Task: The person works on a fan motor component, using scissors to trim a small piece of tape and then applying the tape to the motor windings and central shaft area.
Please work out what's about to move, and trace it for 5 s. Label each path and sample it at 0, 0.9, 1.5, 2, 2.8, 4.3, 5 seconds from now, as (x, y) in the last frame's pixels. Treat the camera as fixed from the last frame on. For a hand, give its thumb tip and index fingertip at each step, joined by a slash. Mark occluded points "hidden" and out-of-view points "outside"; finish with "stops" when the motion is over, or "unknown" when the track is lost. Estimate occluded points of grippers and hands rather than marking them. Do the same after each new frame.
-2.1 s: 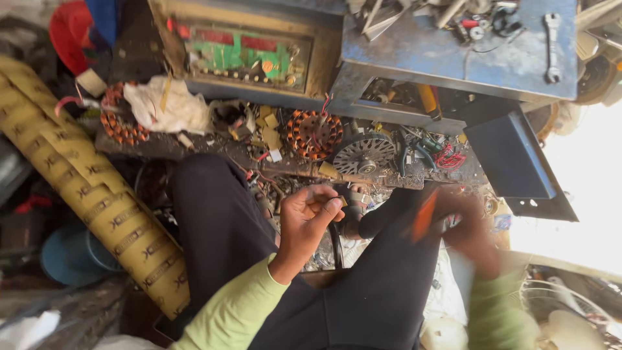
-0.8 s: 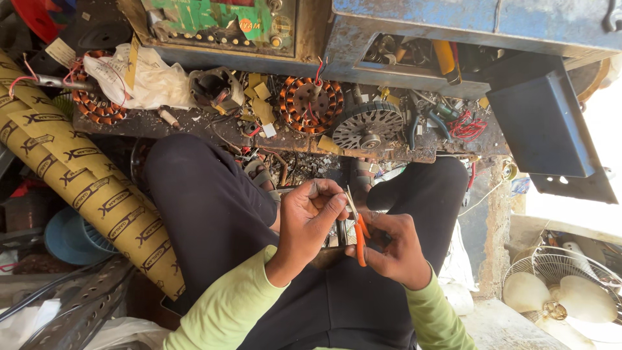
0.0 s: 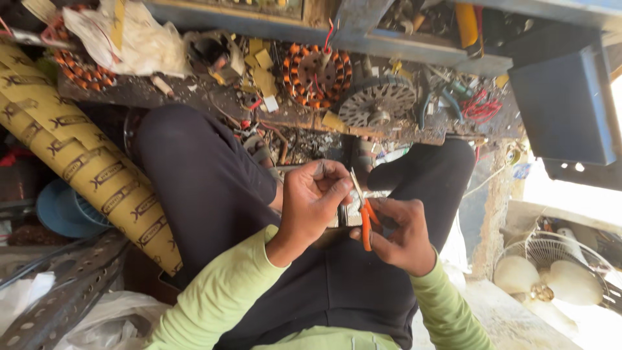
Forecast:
orange-handled scissors: (364, 212) (364, 212) (369, 207) (442, 163) (453, 162) stops
gray slotted stator with shaft: (377, 105) (377, 105) (377, 105) (377, 105) (377, 105) (396, 98) (393, 97)
small piece of yellow insulating tape: (351, 182) (351, 188) (357, 190) (352, 176) (360, 172) hidden hidden
left hand: (350, 183)/(349, 181) (349, 188)/(348, 187) (353, 189)/(352, 187) (348, 175)/(347, 173) (354, 177)/(355, 167) (384, 89)/(393, 76) (384, 109)/(393, 68)
right hand: (355, 234)/(365, 208) (357, 235)/(364, 210) (362, 230)/(370, 210) (434, 173)/(447, 168) (366, 201)/(376, 173) (388, 113)/(398, 112) (390, 114)/(395, 105)

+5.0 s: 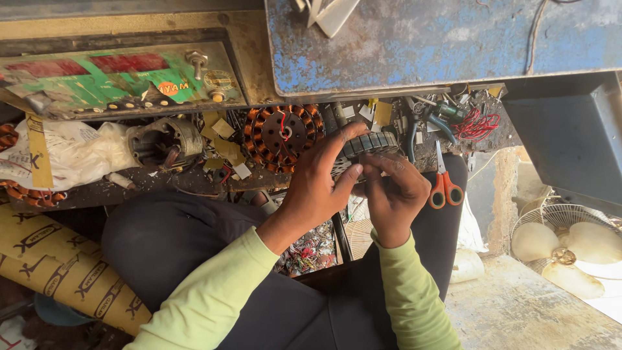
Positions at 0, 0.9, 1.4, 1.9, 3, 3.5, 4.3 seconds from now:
gray slotted stator with shaft: (365, 154) (366, 157) (353, 173) (363, 200) (357, 166) (358, 165) (359, 161)
left hand: (359, 167)/(360, 125) (359, 165)/(350, 124) (351, 183)/(338, 151) (360, 215)/(351, 189) (352, 172)/(348, 132) (352, 170)/(350, 131) (353, 168)/(355, 135)
right hand: (366, 165)/(370, 157) (366, 162)/(377, 138) (360, 182)/(373, 157) (372, 206)/(385, 190) (371, 178)/(372, 169) (363, 175)/(369, 172) (365, 166)/(371, 165)

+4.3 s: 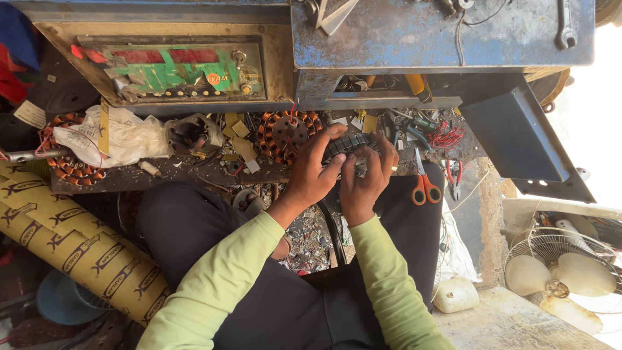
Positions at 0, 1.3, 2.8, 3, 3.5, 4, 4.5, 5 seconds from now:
small yellow-handled screwdriver: (362, 114) (362, 114) hidden hidden hidden hidden (380, 168) (366, 169)
left hand: (341, 156)/(342, 127) (341, 153)/(342, 125) (334, 154)/(336, 137) (334, 156)/(337, 136) (330, 155)/(333, 136) (327, 156)/(332, 138) (339, 155)/(342, 137) (339, 154)/(340, 135)
right hand: (351, 155)/(356, 153) (355, 153)/(371, 130) (388, 128)/(365, 108) (381, 126)/(367, 110) (384, 123)/(375, 107) (377, 122)/(379, 110) (379, 170)/(387, 159) (363, 161)/(368, 156)

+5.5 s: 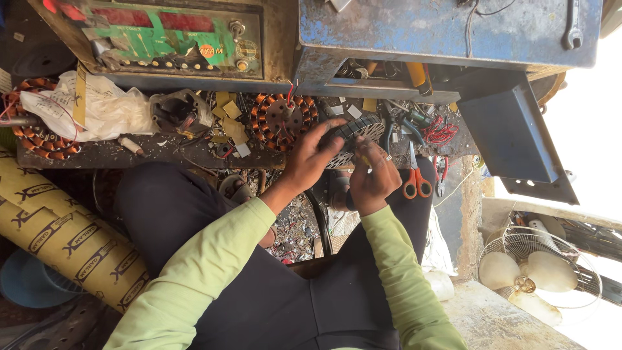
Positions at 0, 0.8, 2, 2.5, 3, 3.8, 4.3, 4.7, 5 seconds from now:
gray slotted stator with shaft: (355, 138) (331, 154) (331, 154) (331, 154) (331, 154) (331, 154) (331, 154) (339, 142) (350, 138)
small piece of yellow insulating tape: hidden hidden (321, 265) (324, 268) (337, 262) (332, 265) (329, 233) (340, 156) (340, 143)
small yellow-handled screwdriver: (361, 146) hidden (380, 119) stops
left hand: (340, 139)/(346, 123) (334, 118)/(332, 103) (329, 272)/(313, 272) (328, 272)/(321, 271) (333, 269)/(329, 267) (328, 268)/(324, 272) (326, 237)/(318, 239) (311, 145)/(310, 128) (326, 139)/(328, 125)
right hand: (363, 148)/(366, 145) (392, 123)/(403, 106) (324, 265)/(323, 263) (328, 266)/(326, 262) (339, 263)/(347, 261) (335, 263)/(338, 265) (336, 233)/(336, 229) (336, 160)/(344, 152) (342, 144)/(351, 141)

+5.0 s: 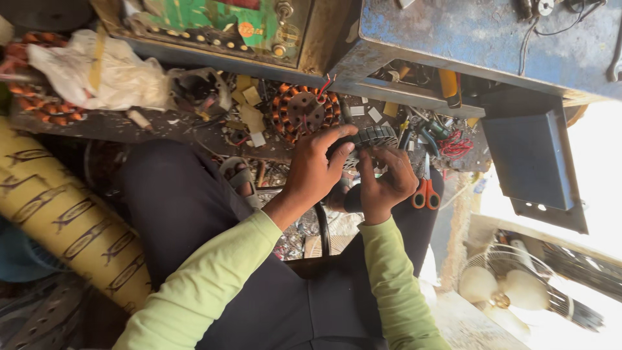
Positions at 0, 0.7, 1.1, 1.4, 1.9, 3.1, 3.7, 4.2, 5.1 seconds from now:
left hand: (348, 145)/(352, 131) (348, 142)/(352, 128) (357, 157)/(357, 127) (358, 160)/(356, 129) (359, 158)/(354, 128) (357, 151)/(354, 123) (357, 153)/(349, 120) (351, 151)/(349, 122) (353, 150)/(349, 125)
right hand: (362, 152)/(373, 151) (360, 147)/(370, 148) (366, 154)/(370, 146) (367, 155)/(367, 147) (367, 155)/(365, 144) (359, 153)/(379, 147) (361, 151)/(384, 137) (360, 150)/(368, 121) (368, 156)/(367, 127)

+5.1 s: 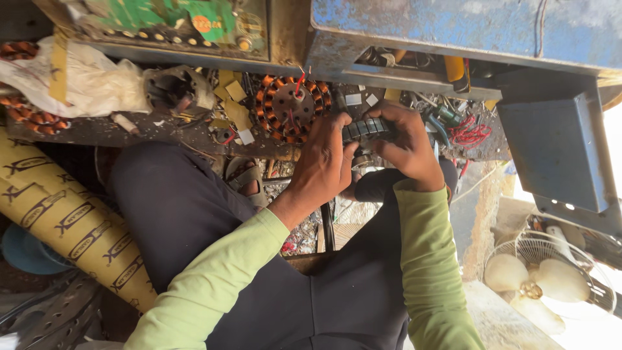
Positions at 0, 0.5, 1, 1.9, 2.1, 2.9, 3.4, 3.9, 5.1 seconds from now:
gray slotted stator with shaft: (363, 130) (362, 144) (368, 183) (370, 180) (368, 168) (363, 134) stops
left hand: (353, 144)/(348, 119) (350, 156)/(345, 133) (350, 194)/(352, 174) (360, 189)/(359, 169) (357, 175)/(358, 147) (352, 149)/(351, 120) (278, 130)/(273, 116) (247, 106)/(240, 96) (292, 171)/(296, 170)
right hand: (369, 150)/(368, 120) (379, 162)/(368, 134) (381, 196)/(380, 171) (376, 188)/(375, 168) (376, 174)/(375, 153) (375, 145)/(383, 129) (382, 128)/(390, 113) (406, 143)/(415, 130) (378, 199)/(371, 199)

